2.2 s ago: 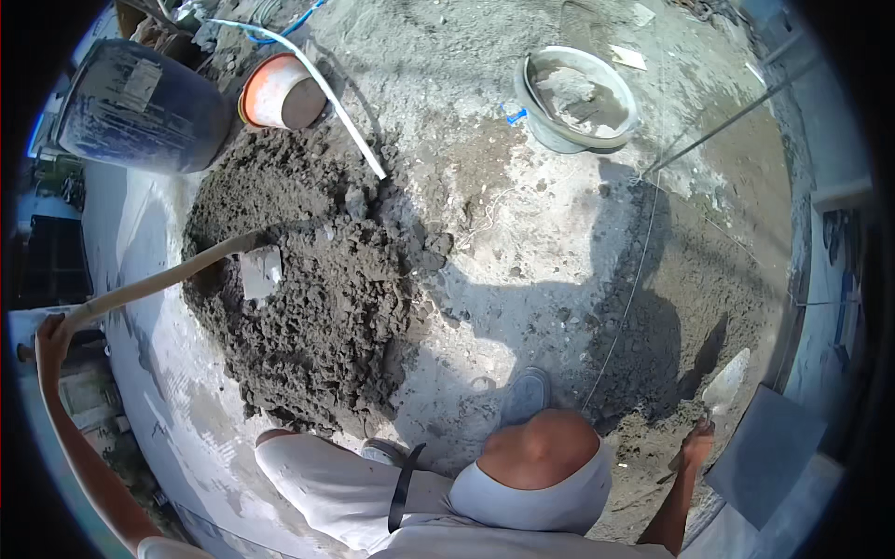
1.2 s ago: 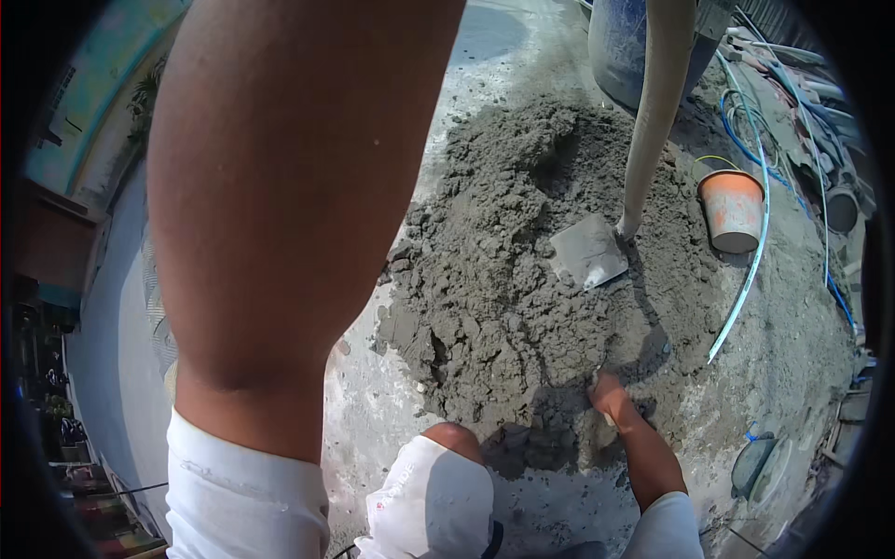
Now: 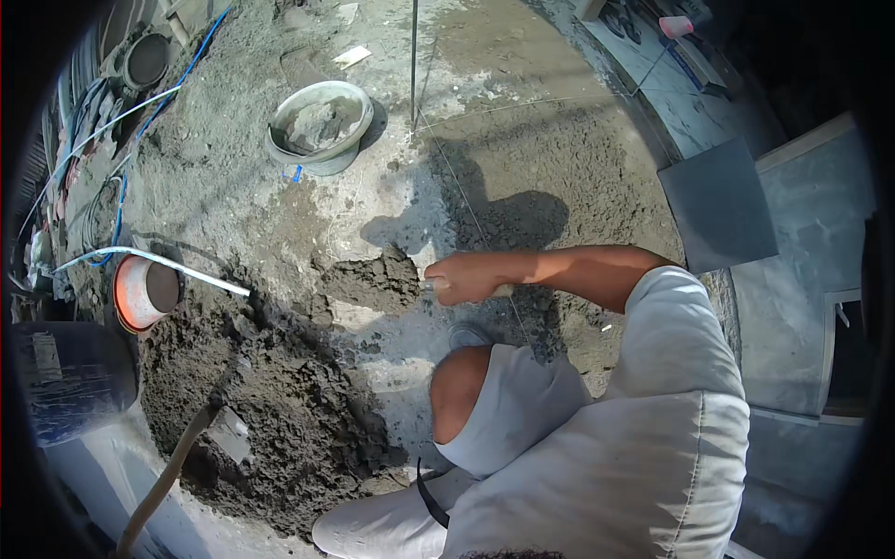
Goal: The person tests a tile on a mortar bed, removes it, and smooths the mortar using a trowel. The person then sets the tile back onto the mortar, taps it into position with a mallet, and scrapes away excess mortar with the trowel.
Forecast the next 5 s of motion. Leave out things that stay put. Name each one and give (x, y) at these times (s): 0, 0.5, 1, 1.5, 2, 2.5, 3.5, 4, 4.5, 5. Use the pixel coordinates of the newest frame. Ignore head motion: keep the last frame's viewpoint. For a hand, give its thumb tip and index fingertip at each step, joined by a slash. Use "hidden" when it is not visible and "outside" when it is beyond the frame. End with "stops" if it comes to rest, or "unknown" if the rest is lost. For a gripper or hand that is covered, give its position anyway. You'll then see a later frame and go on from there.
metal trowel with wooden handle: (396, 282) (535, 182) (474, 166) (542, 133) (580, 133) (557, 145) (552, 130) (551, 135) (515, 195) (528, 234)
right hand: (438, 304)/(434, 288) (545, 197)/(555, 188) (511, 185)/(515, 183) (556, 162)/(558, 159) (591, 156)/(591, 152) (574, 166)/(579, 164) (573, 153)/(574, 153) (570, 155)/(580, 155) (540, 189)/(549, 199) (560, 231)/(562, 229)

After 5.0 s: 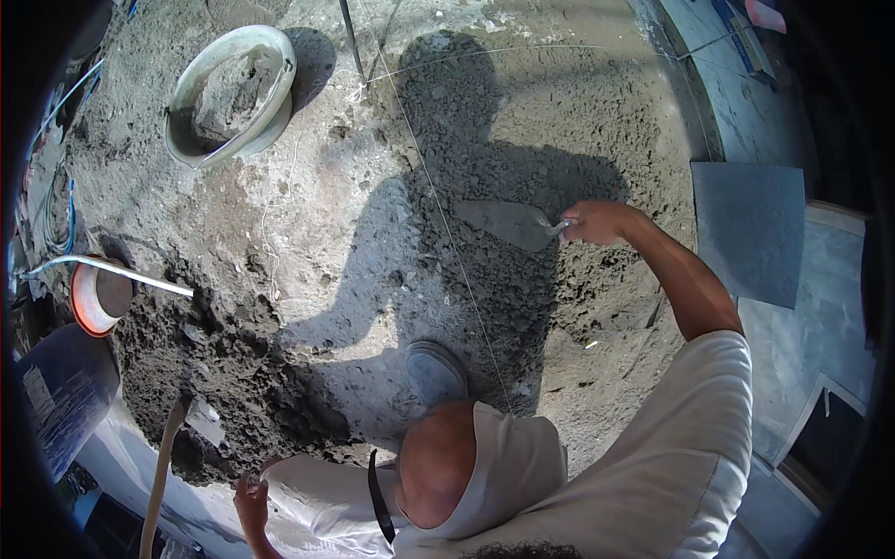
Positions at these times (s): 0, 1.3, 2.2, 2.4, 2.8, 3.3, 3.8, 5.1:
metal trowel with wooden handle: (520, 225) (617, 168) (614, 184) (519, 140) (440, 117) (524, 270) (497, 165) (604, 180)
left hand: (263, 485)/(246, 471) (243, 461)/(238, 450) (266, 483)/(245, 471) (262, 477)/(245, 466) (271, 487)/(255, 476) (265, 484)/(249, 474) (271, 479)/(260, 469) (265, 485)/(255, 476)
right hand: (564, 232)/(567, 224) (618, 200)/(632, 201) (614, 219)/(625, 225) (521, 163)/(525, 176) (445, 158)/(458, 152) (547, 307)/(559, 298) (528, 204)/(541, 195) (602, 226)/(613, 224)

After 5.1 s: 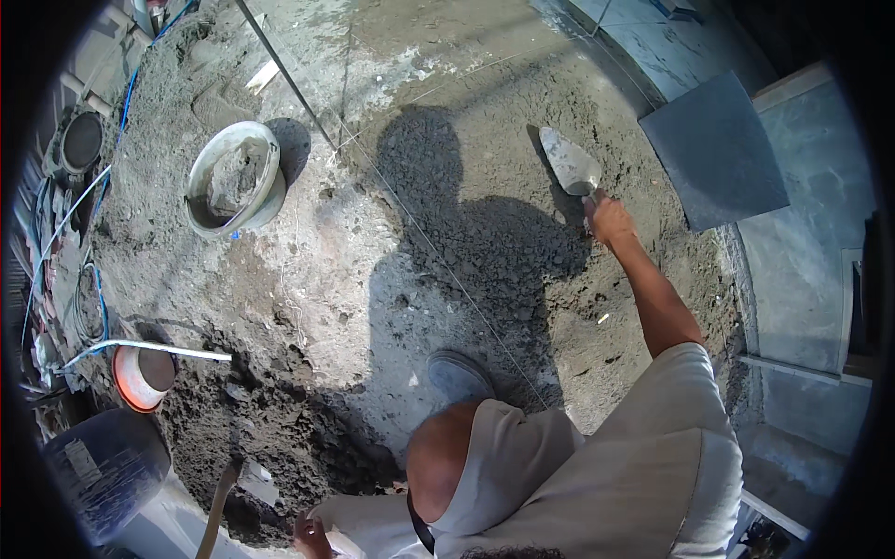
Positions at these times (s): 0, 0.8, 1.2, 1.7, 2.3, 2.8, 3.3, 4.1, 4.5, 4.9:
metal trowel with wooden handle: (572, 165) (299, 455) (297, 462) stops
mallet with green handle and amber head: hidden hidden hidden hidden hidden hidden outside hidden hidden (841, 144)
left hand: (314, 514)/(304, 506) outside outside outside unknown
right hand: (583, 205)/(596, 202) (330, 458)/(317, 446) (471, 498)/(470, 464) (808, 441)/(812, 397) unknown

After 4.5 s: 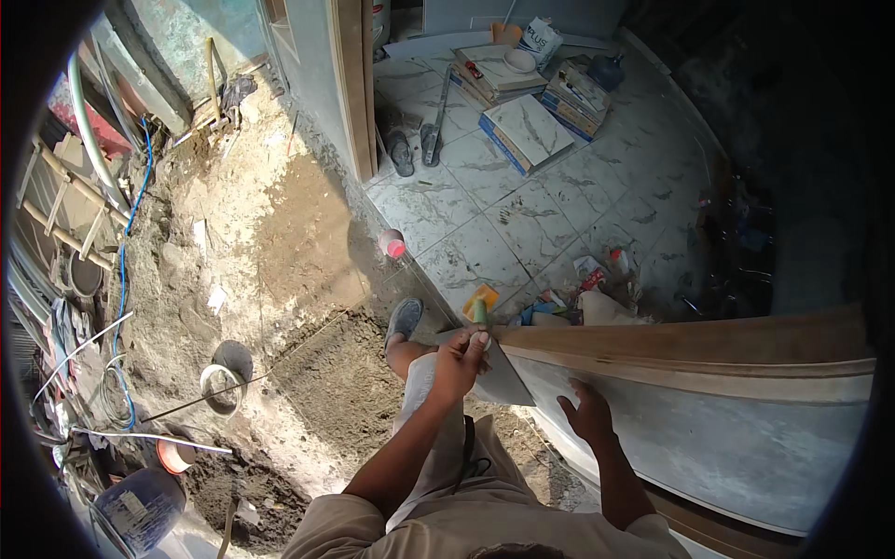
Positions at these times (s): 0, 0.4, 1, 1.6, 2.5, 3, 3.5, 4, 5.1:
dark gray square tile: (496, 375) (496, 375) (496, 375) (497, 357) (369, 412) (341, 401) (340, 386) (330, 378) (328, 376)
mallet with green handle and amber head: (480, 312) (433, 446) (499, 442) (507, 421) stops
left hand: (485, 332)/(489, 327) (456, 488)/(459, 475) (390, 478)/(385, 463) (464, 324)/(462, 315) (323, 443)/(341, 433) (336, 445)/(329, 429) (327, 414)/(324, 407) (316, 407)/(309, 407) (316, 410)/(308, 410)
right hand: (559, 402)/(570, 383) (450, 436)/(449, 448) (506, 455)/(508, 443) (517, 402)/(523, 394) (413, 408)/(406, 398) (438, 373)/(420, 371) (392, 360)/(398, 365) (374, 350)/(383, 356) (373, 352)/(382, 357)

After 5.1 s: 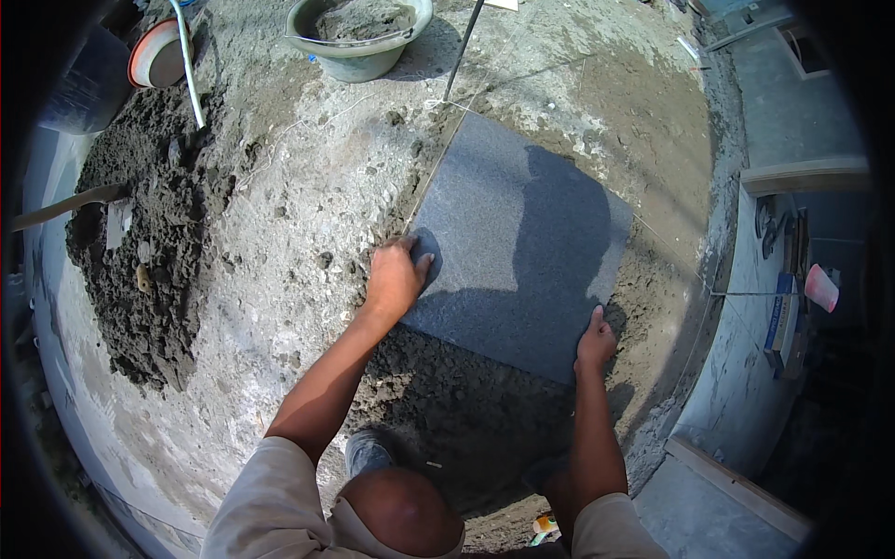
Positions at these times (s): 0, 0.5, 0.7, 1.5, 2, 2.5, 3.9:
mallet with green handle and amber head: (543, 530) (543, 530) (543, 530) (543, 530) (540, 529) (538, 528) (496, 249)
left hand: (425, 255)/(407, 235) (387, 283)/(370, 279) (387, 297)/(370, 292) (469, 328)/(487, 270) (432, 317)/(461, 252) (395, 280)/(434, 218) (481, 329)/(454, 273)
right hand: (598, 307)/(586, 325) (591, 309)/(598, 324) (587, 309)/(597, 321) (632, 471)/(654, 447) (542, 544)/(560, 529) (520, 541)/(534, 535) (503, 301)/(519, 289)

